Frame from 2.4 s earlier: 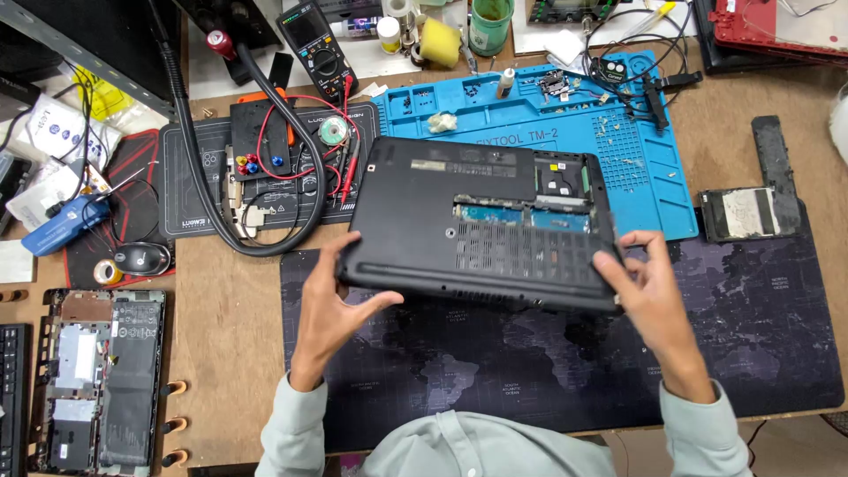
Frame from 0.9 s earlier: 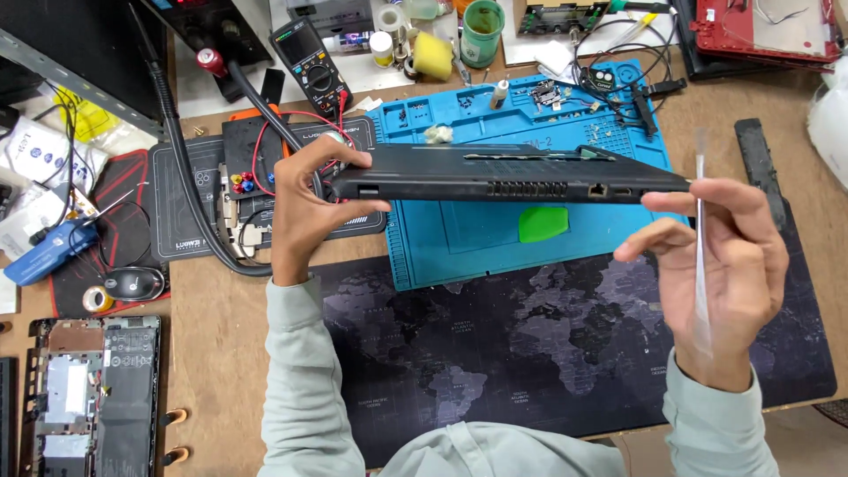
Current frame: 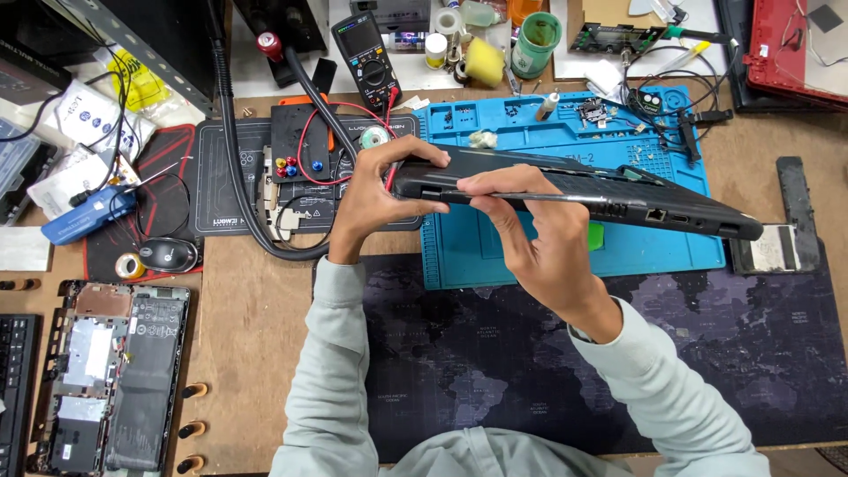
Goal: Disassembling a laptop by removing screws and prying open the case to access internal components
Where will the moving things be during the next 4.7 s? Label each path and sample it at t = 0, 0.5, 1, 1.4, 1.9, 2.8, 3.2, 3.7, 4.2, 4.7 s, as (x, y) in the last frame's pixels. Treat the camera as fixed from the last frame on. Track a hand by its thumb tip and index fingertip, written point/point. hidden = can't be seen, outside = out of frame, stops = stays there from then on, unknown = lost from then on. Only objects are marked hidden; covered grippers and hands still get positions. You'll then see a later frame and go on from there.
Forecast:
black laptop: (570, 196) (576, 195) (575, 184) (578, 186) (578, 171) (546, 140) (540, 134) (533, 137) stops
silver metal spudger: (514, 196) (495, 258) (453, 264) (499, 261) (604, 36) outside outside outside hidden hidden
left hand: (452, 209)/(445, 166) (453, 205)/(446, 163) (455, 188)/(451, 149) (456, 193)/(448, 150) (454, 166)/(431, 160) (454, 164)/(429, 150) stops
right hand: (481, 195)/(472, 187) (449, 205)/(429, 209) (447, 220)/(420, 219) (457, 210)/(433, 204) (569, 52)/(554, 62) outside outside outside (386, 1)/outside outside

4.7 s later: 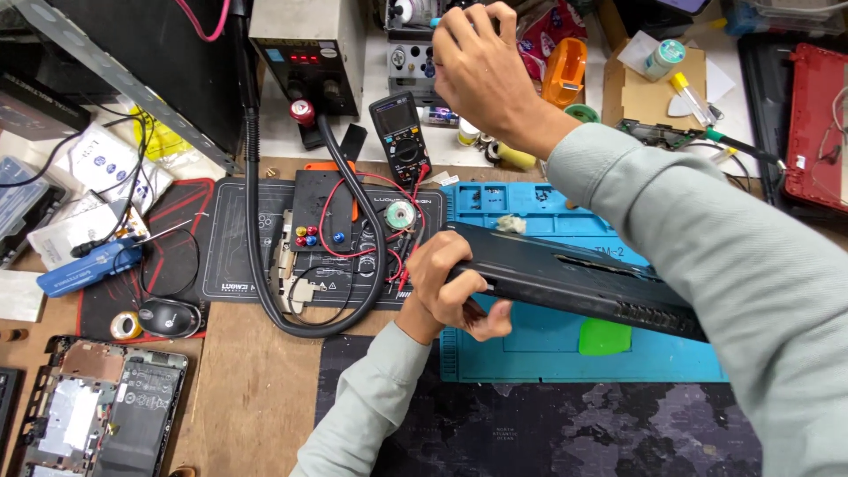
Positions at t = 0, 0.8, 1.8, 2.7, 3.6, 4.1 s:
black laptop: (590, 284) (650, 319) (642, 359) (632, 390) (627, 392) (631, 384)
black pry tool: hidden outside (842, 422) outside (573, 406) outside
left hand: (504, 297)/(474, 282) (506, 309)/(486, 296) (493, 349)/(472, 354) (456, 408)/(453, 386) (455, 397)/(453, 379) (451, 377)/(454, 367)
right hand: (446, 58)/(446, 50) outside (772, 368)/(811, 357) outside/(665, 468) (528, 437)/(526, 421) (531, 457)/(523, 444)

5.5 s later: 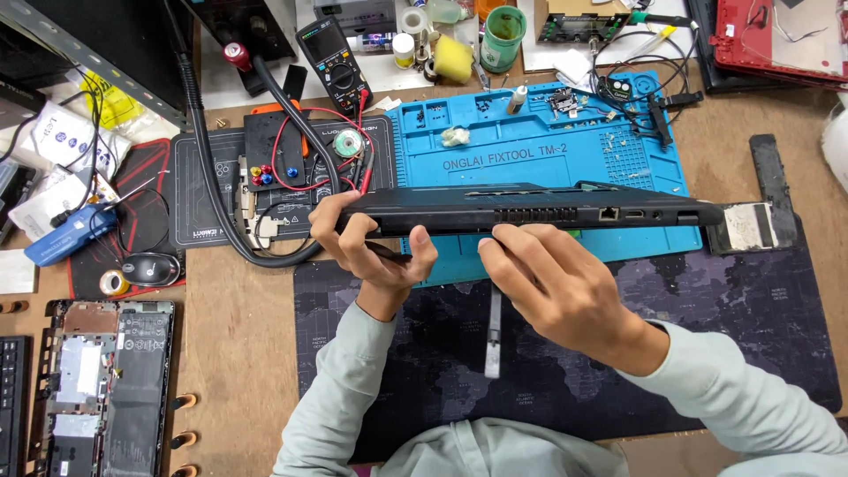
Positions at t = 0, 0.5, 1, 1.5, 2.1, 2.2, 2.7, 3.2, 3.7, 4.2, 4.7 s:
black pry tool: (494, 314) (742, 213) (731, 215) (746, 226) (653, 335) (677, 341) outside (797, 257) (767, 292) (710, 352) (815, 185)
left hand: (412, 229)/(374, 225) (410, 242)/(395, 222) (523, 244)/(521, 243) (609, 253)/(581, 257) (594, 240)/(591, 247) (594, 242)/(593, 247) (603, 245)/(588, 237) (603, 250)/(586, 246) (606, 251)/(589, 247) (594, 249)/(592, 249) (502, 255)/(384, 297)
right hand: (493, 246)/(487, 248) (624, 219)/(626, 217) (643, 232)/(646, 224) (657, 248)/(663, 240) (653, 252)/(622, 259) (649, 264)/(629, 264) (756, 233)/(770, 228) (707, 246)/(694, 249) (690, 256)/(688, 255) (673, 260)/(658, 268) (706, 226)/(720, 223)

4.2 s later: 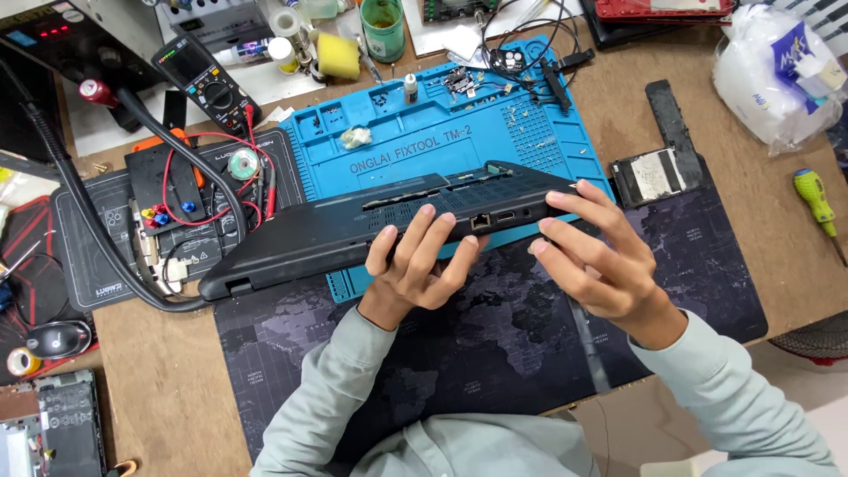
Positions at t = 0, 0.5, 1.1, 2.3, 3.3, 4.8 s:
black laptop: (398, 225) (391, 236) (397, 257) (327, 256) (364, 347) (375, 297)
black pry tool: (583, 327) (650, 142) (501, 118) (450, 282) (549, 211) (499, 207)
left hand: (480, 238)/(475, 239) (385, 263)/(220, 350) (300, 313)/(217, 324) (206, 132)/(198, 141) (345, 160)/(312, 204) (406, 158)/(394, 193)
right hand: (541, 240)/(527, 251) (568, 199)/(578, 194) (482, 156)/(478, 171) (422, 337)/(417, 335) (513, 261)/(495, 242) (465, 234)/(459, 208)

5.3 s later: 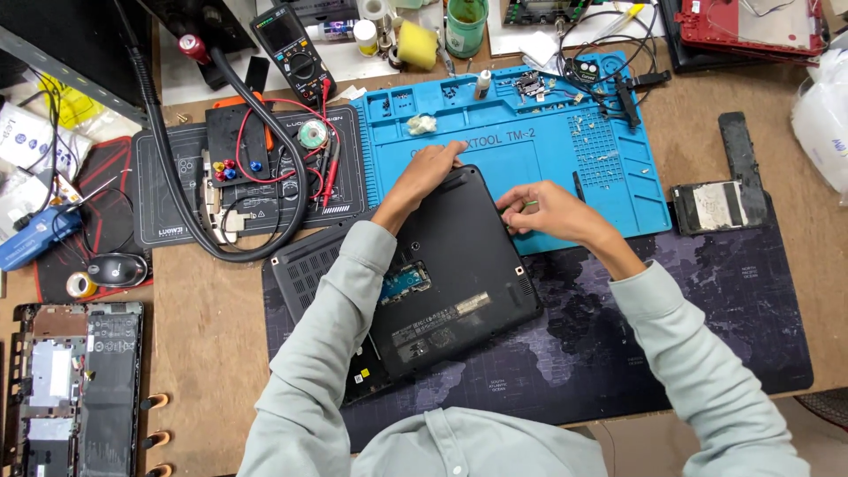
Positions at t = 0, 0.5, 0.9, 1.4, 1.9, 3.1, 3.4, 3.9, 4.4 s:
left hand: (465, 145)/(462, 176) (463, 146)/(462, 173) (462, 149)/(461, 174) (461, 153)/(460, 173) (471, 160)/(463, 184) (477, 175)/(464, 181) (475, 177)/(465, 180) (473, 170)/(463, 172) (449, 140)/(444, 133)
right hand: (508, 223)/(497, 210) (506, 225)/(496, 213) (504, 222)/(497, 211) (506, 227)/(504, 209) (495, 223)/(494, 197) (489, 211)/(487, 189) (483, 210)/(484, 191) (486, 219)/(489, 183) (457, 166)/(451, 139)

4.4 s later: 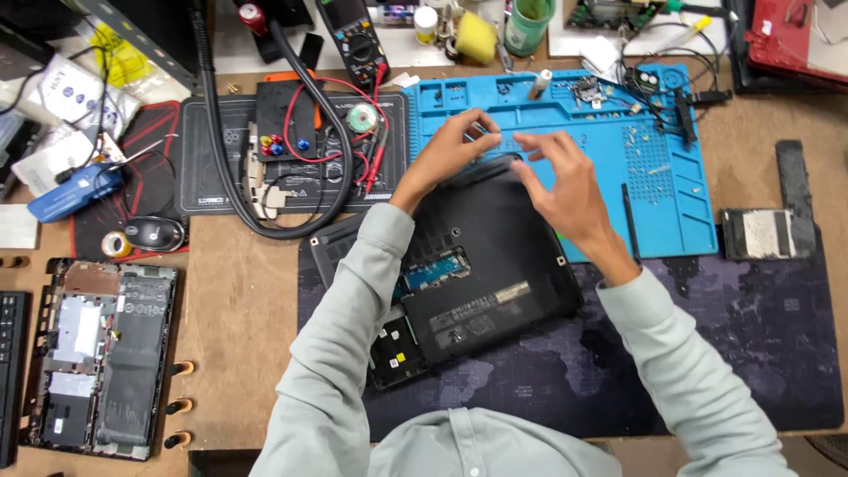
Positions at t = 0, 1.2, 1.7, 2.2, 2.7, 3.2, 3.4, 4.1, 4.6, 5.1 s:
small black precision screwdriver: hidden hidden hidden outside (461, 176) (461, 216) (456, 217) (441, 214) (465, 208) (466, 197)
left hand: (502, 138)/(497, 130) (415, 108)/(417, 110) (416, 106)/(418, 109) (415, 103)/(418, 108) (425, 128)/(436, 122) (451, 220)/(468, 216) (449, 222)/(465, 223) (457, 223)/(459, 208) (458, 222)/(480, 215) (472, 228)/(486, 201)

